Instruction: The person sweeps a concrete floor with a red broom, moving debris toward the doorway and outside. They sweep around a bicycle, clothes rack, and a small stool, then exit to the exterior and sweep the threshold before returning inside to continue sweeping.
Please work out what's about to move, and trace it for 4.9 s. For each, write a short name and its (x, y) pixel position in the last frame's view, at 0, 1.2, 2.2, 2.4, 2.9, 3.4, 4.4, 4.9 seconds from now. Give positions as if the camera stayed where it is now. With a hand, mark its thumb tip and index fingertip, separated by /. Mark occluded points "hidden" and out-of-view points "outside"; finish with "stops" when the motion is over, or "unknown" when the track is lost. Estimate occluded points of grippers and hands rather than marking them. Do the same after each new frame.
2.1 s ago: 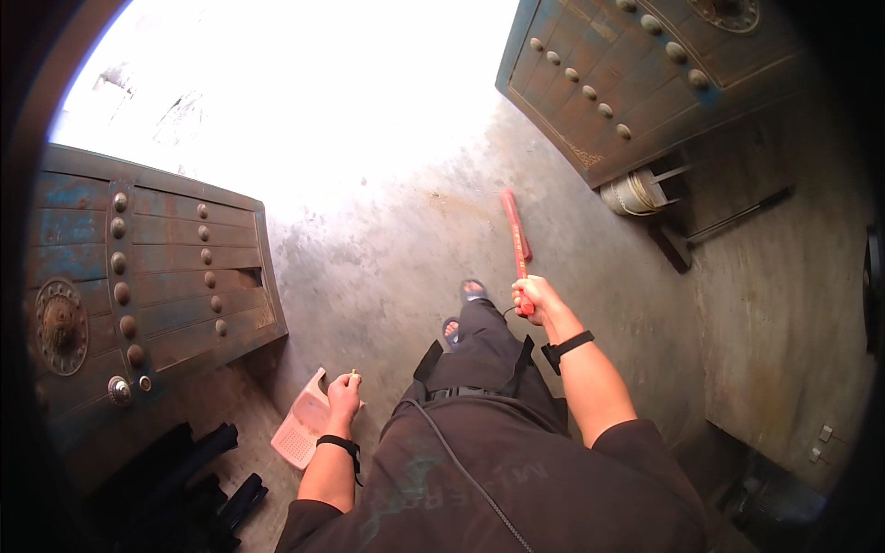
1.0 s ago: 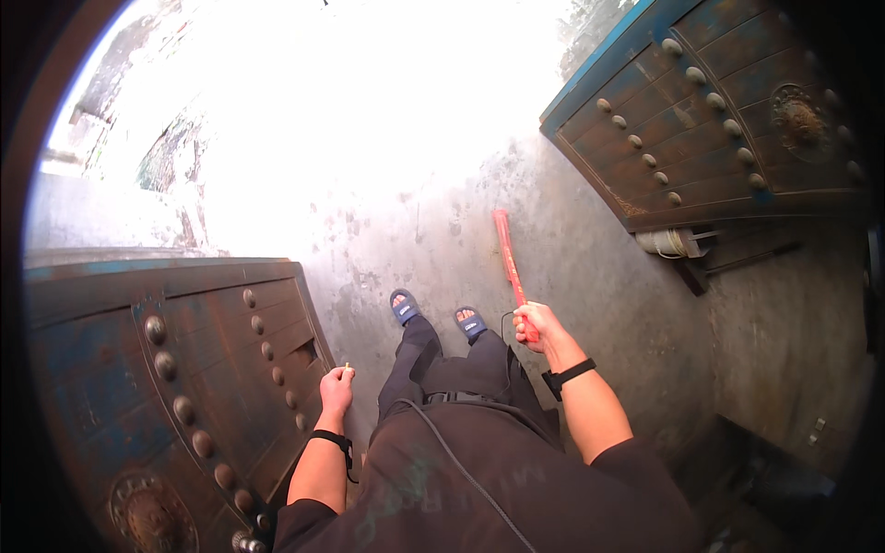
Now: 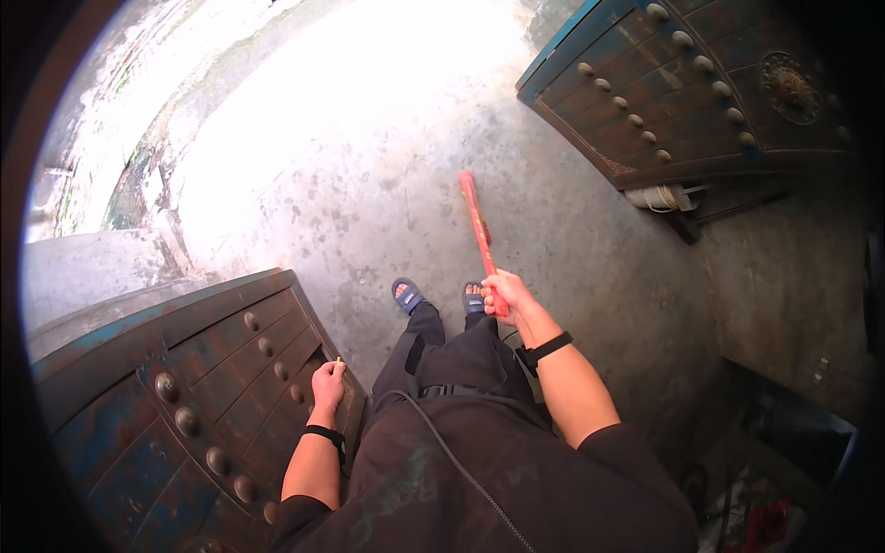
red broom: (481, 238) (365, 183) (371, 133) (285, 126) (267, 99) (365, 74) (283, 63) (215, 83)
cigarette: (339, 359) (326, 376) (281, 312) (263, 303) (247, 277) (234, 253) (213, 226) (214, 228)
left hand: (342, 363)/(342, 366) (328, 378)/(330, 381) (283, 314)/(288, 319) (265, 303)/(271, 309) (247, 277)/(252, 284) (233, 252)/(238, 260) (212, 225)/(217, 233) (213, 226)/(219, 234)
right hand: (487, 284)/(493, 281) (396, 208)/(392, 206) (354, 166)/(358, 164) (276, 158)/(279, 156) (297, 104)/(299, 102) (366, 91)/(370, 91) (287, 79)/(290, 76) (237, 76)/(240, 80)

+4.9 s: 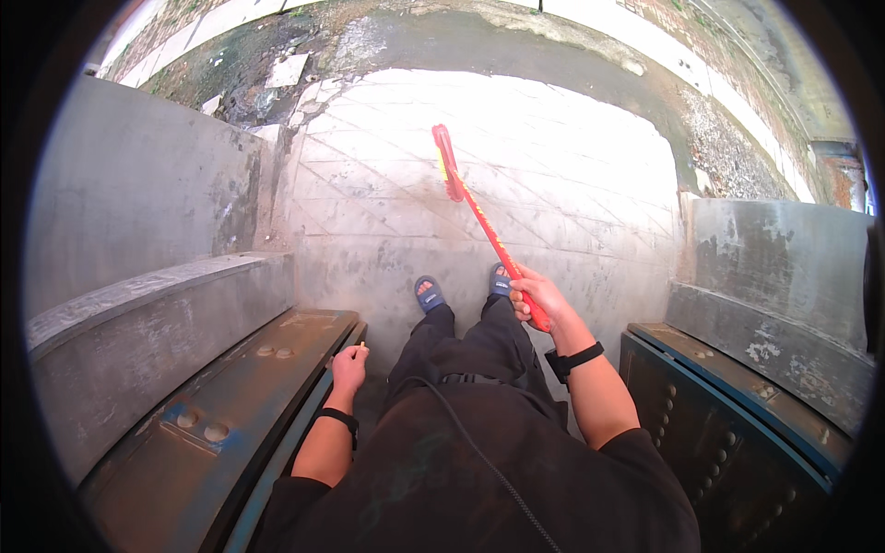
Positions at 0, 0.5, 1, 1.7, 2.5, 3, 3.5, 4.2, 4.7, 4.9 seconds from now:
red broom: (483, 223) (491, 232) (471, 146) (446, 130) (440, 77) (426, 86) (351, 47) (327, 44) (350, 43) (325, 50)
cigarette: (362, 344) (415, 371) (468, 389) (436, 354) (370, 280) (309, 229) (272, 222) (274, 233) (279, 227) (281, 236)
left hand: (365, 349)/(363, 352) (421, 373)/(419, 376) (473, 388)/(476, 391) (440, 355)/(443, 361) (373, 278)/(377, 286) (310, 227)/(314, 239) (273, 217)/(276, 229) (275, 231)/(279, 239) (280, 224)/(284, 234) (284, 233)/(286, 242)
right hand: (515, 284)/(508, 263) (552, 229)/(543, 230) (514, 161)/(505, 161) (492, 148)/(487, 148) (484, 98)/(479, 99) (425, 99)/(428, 100) (370, 67)/(372, 67) (331, 60)/(334, 60) (338, 68)/(341, 67) (325, 69)/(326, 68)

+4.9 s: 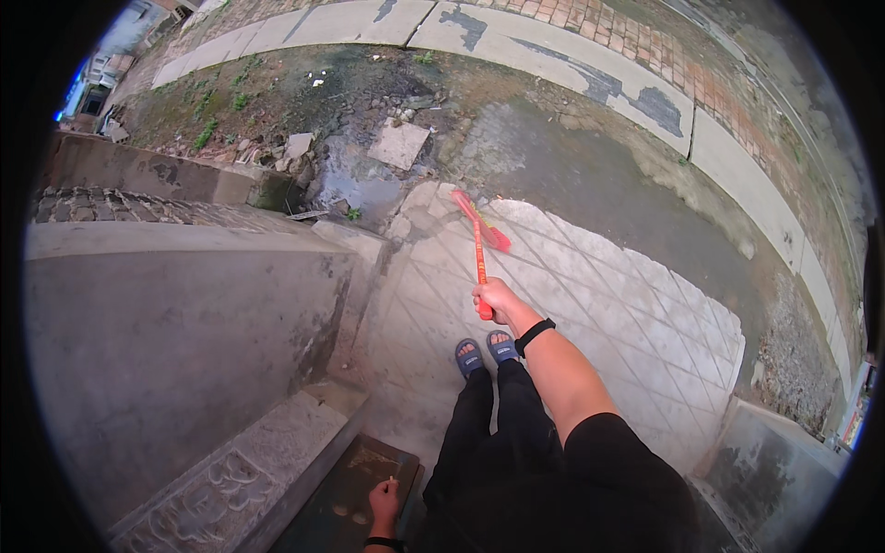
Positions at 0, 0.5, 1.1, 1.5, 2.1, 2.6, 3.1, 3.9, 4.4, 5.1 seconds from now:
red broom: (480, 249) (456, 272) (429, 269) (551, 400) (590, 538) outside outside outside outside outside
cigarette: (391, 478) (396, 479) hidden hidden hidden (647, 481) (639, 510) (644, 466) (635, 460) (620, 449)
left hand: (396, 481)/(396, 484) (400, 482)/(400, 485) (388, 468)/(388, 470) (400, 420)/(399, 420) (578, 462)/(569, 452) (645, 484)/(643, 479) (636, 514)/(637, 507) (642, 473)/(639, 462) (612, 439)/(608, 424) (627, 455)/(619, 442)
right hand: (474, 290)/(476, 287) (463, 342)/(464, 330) (472, 334)/(468, 324) (555, 466)/(556, 468) outside/(521, 551) outside outside outside outside outside

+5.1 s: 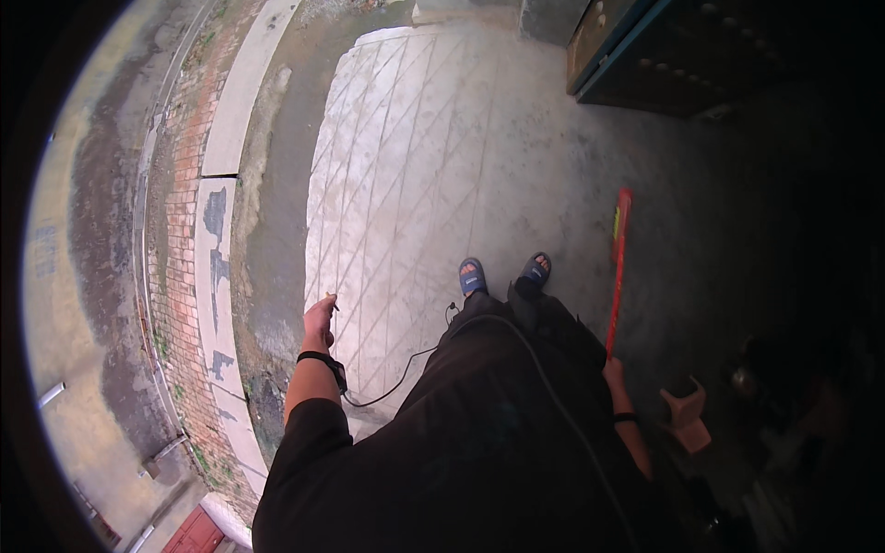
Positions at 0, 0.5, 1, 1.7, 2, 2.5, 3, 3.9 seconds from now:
red broom: (618, 276) (614, 275) (613, 273) (610, 276) (610, 275) (608, 267) (597, 266) (588, 277)
cigarette: (335, 304) (341, 301) (350, 302) (347, 301) (344, 303) (338, 302) (356, 259) hidden
left hand: (334, 298)/(334, 302) (342, 295)/(341, 296) (350, 297)/(348, 294) (346, 295)/(344, 290) (344, 295)/(344, 290) (342, 304)/(342, 300) (362, 273)/(357, 267) (384, 317)/(382, 316)
right hand: (600, 351)/(598, 361) (600, 350)/(599, 359) (601, 350)/(598, 358) (596, 353)/(595, 361) (596, 354)/(596, 361) (597, 351)/(598, 357) (589, 339)/(589, 344) (573, 338)/(574, 339)

